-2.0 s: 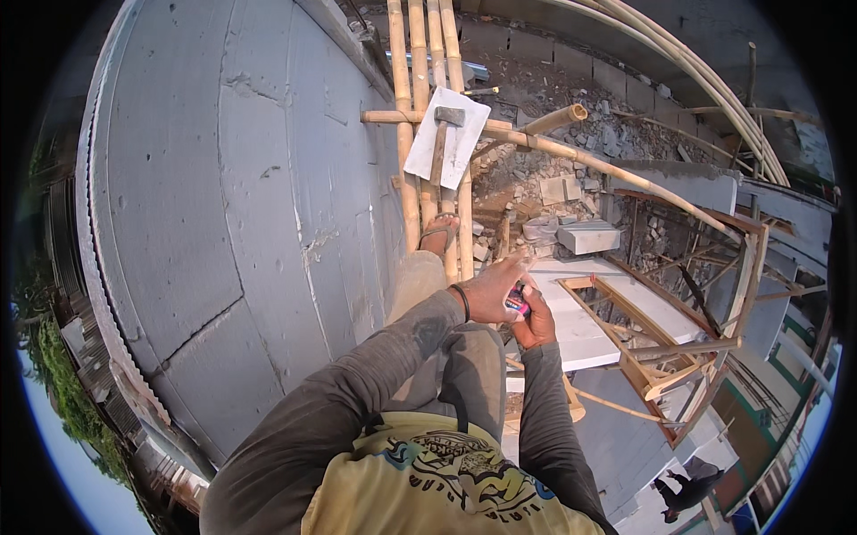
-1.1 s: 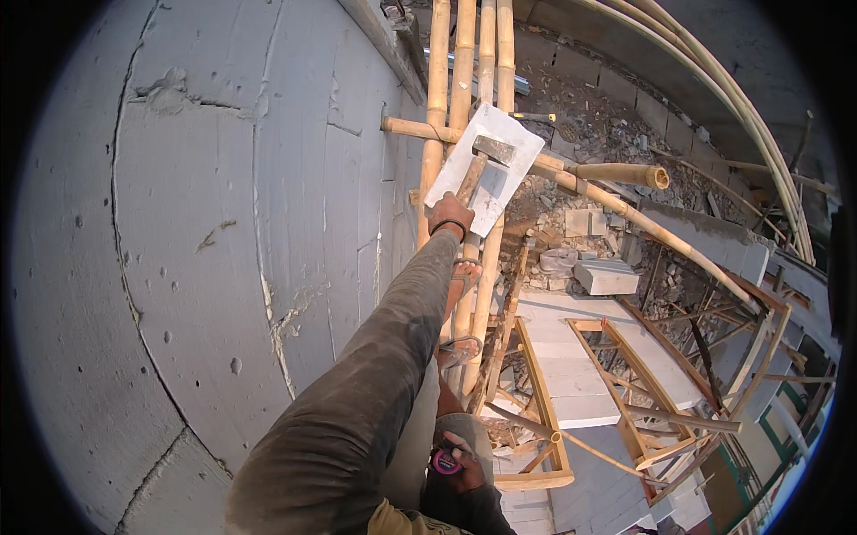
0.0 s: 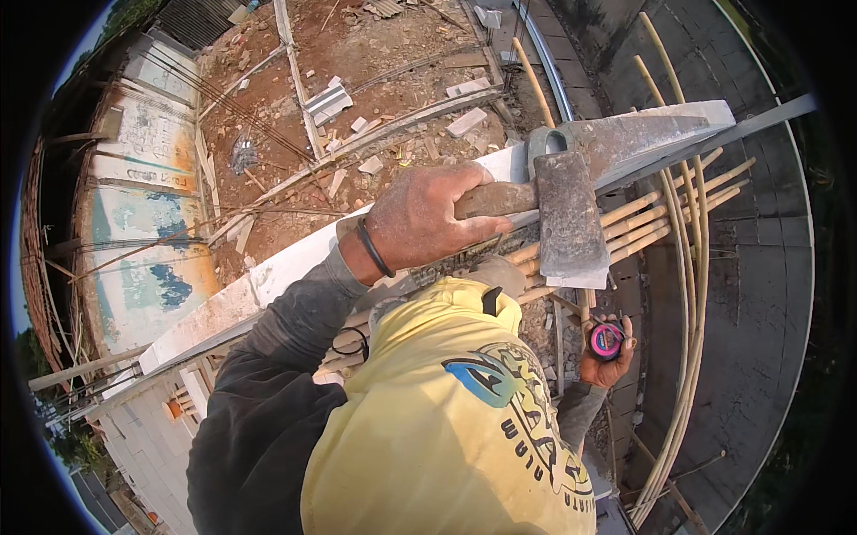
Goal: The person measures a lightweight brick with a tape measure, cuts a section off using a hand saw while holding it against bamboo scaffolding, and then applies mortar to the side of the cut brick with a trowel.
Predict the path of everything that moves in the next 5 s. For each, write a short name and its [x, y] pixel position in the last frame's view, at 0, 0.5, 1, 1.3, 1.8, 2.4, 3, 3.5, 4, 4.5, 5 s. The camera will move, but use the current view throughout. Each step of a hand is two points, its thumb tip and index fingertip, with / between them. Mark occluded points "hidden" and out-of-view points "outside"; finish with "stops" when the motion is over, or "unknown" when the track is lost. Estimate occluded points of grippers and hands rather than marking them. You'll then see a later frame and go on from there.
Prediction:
hatchet with wooden handle: [533, 202] [354, 230] [349, 224] [348, 223] [402, 240] hidden hidden hidden hidden hidden hidden
pink and black tape measure: [607, 340] [596, 295] [583, 306] [575, 306] [571, 318] [548, 355] [550, 303] [576, 296] [578, 292] [580, 284] [538, 282]
white lightweight brick: [578, 274] [578, 274] [578, 274] [578, 274] [578, 274] [578, 274] [578, 274] [577, 267] [573, 269] [564, 261] [566, 273]
left hand: [497, 234]/[484, 194] [359, 250]/[339, 230] [353, 244]/[337, 222] [349, 246]/[331, 222] [578, 314]/[591, 274] [580, 346]/[557, 346] [541, 273]/[531, 280] [559, 250]/[554, 237] [563, 267]/[556, 249] [555, 269]/[549, 259] [570, 263]/[582, 261]
right hand: [632, 343]/[627, 317] [622, 289]/[609, 265] [606, 298]/[594, 277] [598, 299]/[586, 279] [589, 314]/[584, 295] [561, 339]/[564, 335] [556, 299]/[558, 298] [581, 288]/[583, 288] [582, 287]/[583, 283] [582, 278]/[584, 275] [546, 285]/[545, 285]

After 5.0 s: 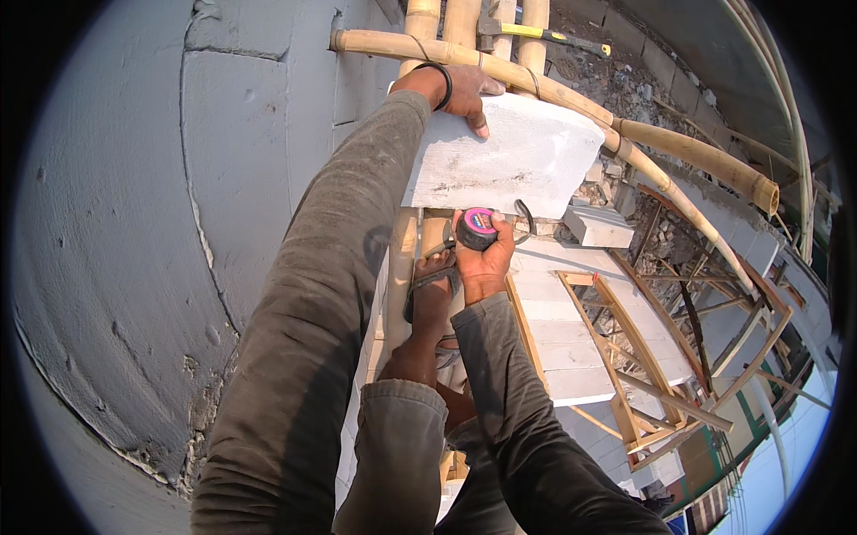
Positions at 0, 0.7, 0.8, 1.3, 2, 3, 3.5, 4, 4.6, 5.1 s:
pink and black tape measure: [477, 227] [494, 234] [500, 224] [457, 199] [438, 208] [362, 81] [366, 82] [364, 88] [349, 91] [347, 91]
white lightweight brick: [498, 152] [477, 146] stops
left hand: [479, 135]/[496, 90] [489, 249]/[504, 204] [482, 249]/[501, 200] [445, 211]/[463, 180] [443, 223]/[454, 186] [348, 90]/[368, 65] [378, 94]/[367, 72] [371, 84]/[373, 77] [374, 89]/[373, 78] [372, 79]/[366, 73]
right hand: [495, 215]/[494, 212] [522, 214]/[512, 200] [516, 203]/[503, 189] [482, 192]/[475, 192] [463, 213]/[457, 188] [552, 112]/[552, 112] [554, 109]/[555, 113] [552, 112]/[558, 103] stops

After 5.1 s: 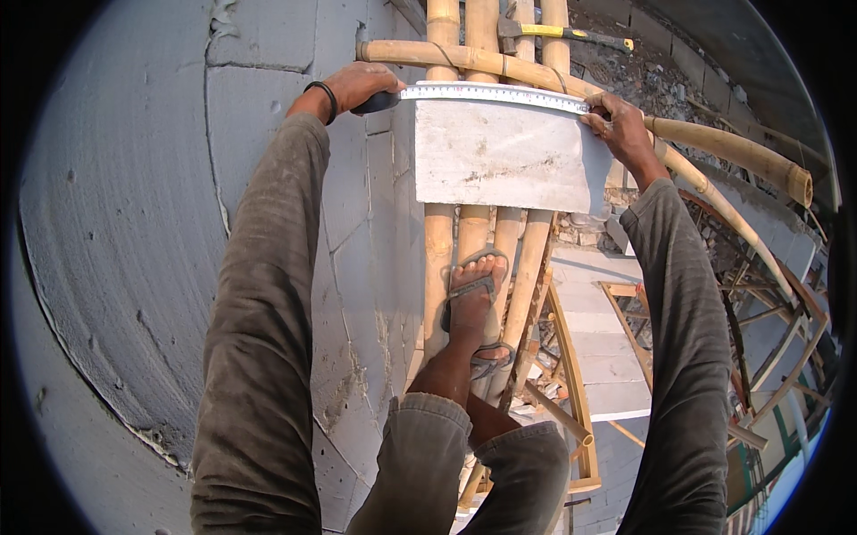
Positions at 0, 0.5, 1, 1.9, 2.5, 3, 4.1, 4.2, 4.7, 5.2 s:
right hand: [584, 119]/[589, 105] [542, 105]/[548, 93] stops

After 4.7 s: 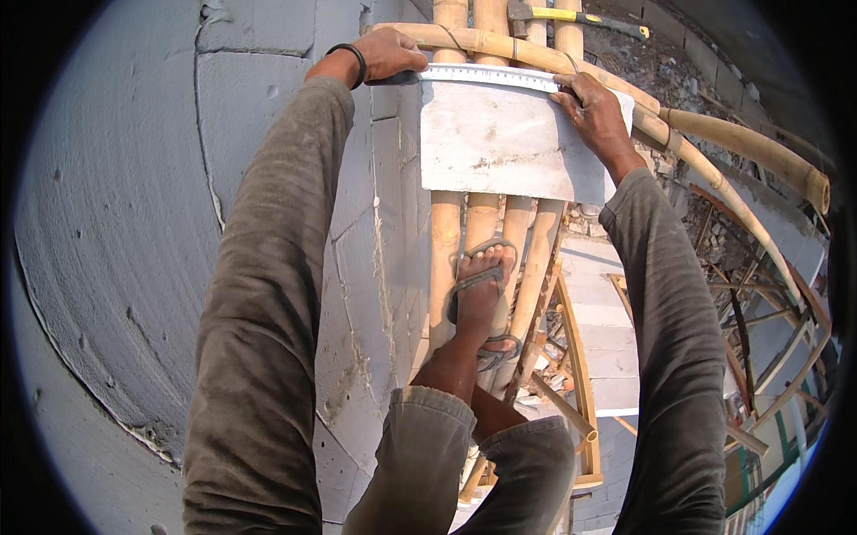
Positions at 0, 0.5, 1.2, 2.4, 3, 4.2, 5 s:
pink and black tape measure: [398, 76] [388, 76] [394, 77] [403, 79] [393, 141] [407, 169] [409, 175]
left hand: [421, 63]/[412, 67] [412, 64]/[408, 69] [416, 71]/[412, 67] [416, 66]/[406, 67] [403, 137]/[396, 139] [413, 172]/[411, 168] [417, 170]/[409, 166]
right hand: [557, 95]/[558, 79] [554, 90]/[556, 76] [556, 91]/[560, 78] [556, 92]/[557, 78] [546, 167]/[545, 150] [546, 185]/[547, 168] [541, 201]/[541, 184]

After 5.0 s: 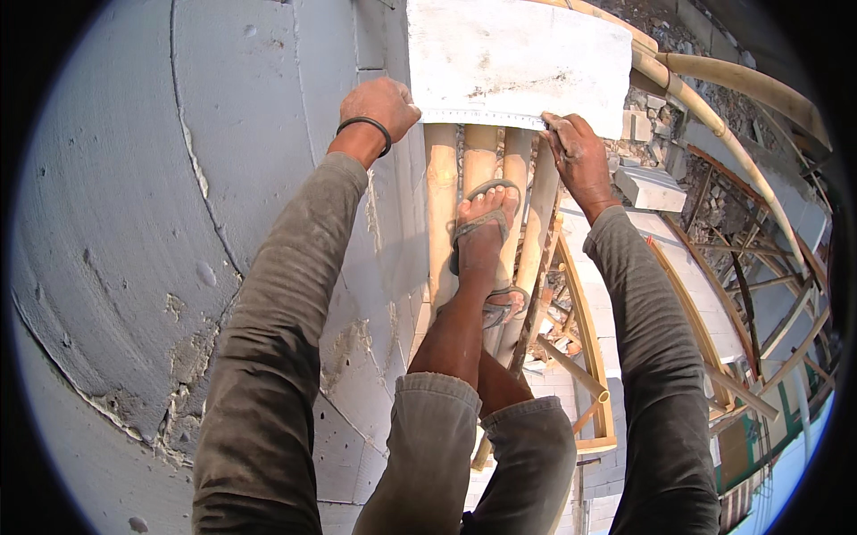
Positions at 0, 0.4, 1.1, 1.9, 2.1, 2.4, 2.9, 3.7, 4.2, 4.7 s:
pink and black tape measure: [400, 112] [422, 229] [546, 524] hidden hidden hidden hidden outside hidden hidden
left hand: [409, 107]/[401, 106] [441, 223]/[433, 224] [581, 508]/[592, 488] unknown
right hand: [546, 133]/[544, 116] [581, 259]/[587, 239] unknown

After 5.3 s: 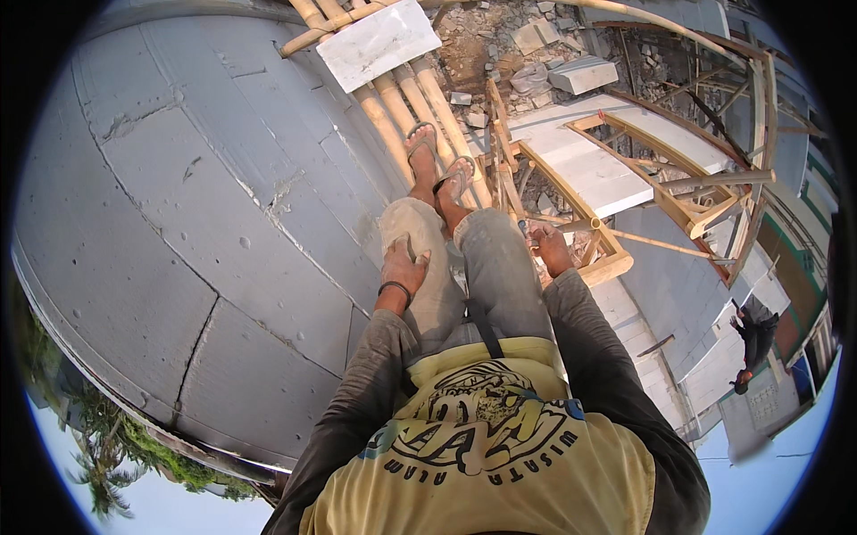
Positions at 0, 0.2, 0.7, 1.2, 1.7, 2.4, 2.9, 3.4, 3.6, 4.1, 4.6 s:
hand saw with grey handle: [140, 420] [140, 420] [140, 420] [140, 420] [140, 420] [136, 341] [93, 400] [479, 297] [485, 174] [512, 117] [497, 57]
left hand: [427, 255]/[404, 235] [422, 253]/[396, 232] [353, 240]/[349, 237] [333, 236]/[327, 230] [327, 265]/[278, 222] [192, 399]/[190, 390] [169, 448]/[163, 445] [432, 275]/[421, 232] [489, 189]/[489, 190] [453, 133]/[450, 145] [352, 141]/[350, 146]
right hand: [532, 228]/[529, 227] [524, 240]/[519, 242] [540, 344]/[545, 342] [507, 313]/[502, 311] [559, 249]/[553, 242] [563, 230]/[555, 224] [569, 207]/[560, 200] [492, 423]/[468, 461] [502, 307]/[519, 237] [535, 170]/[553, 168] [504, 70]/[507, 72]

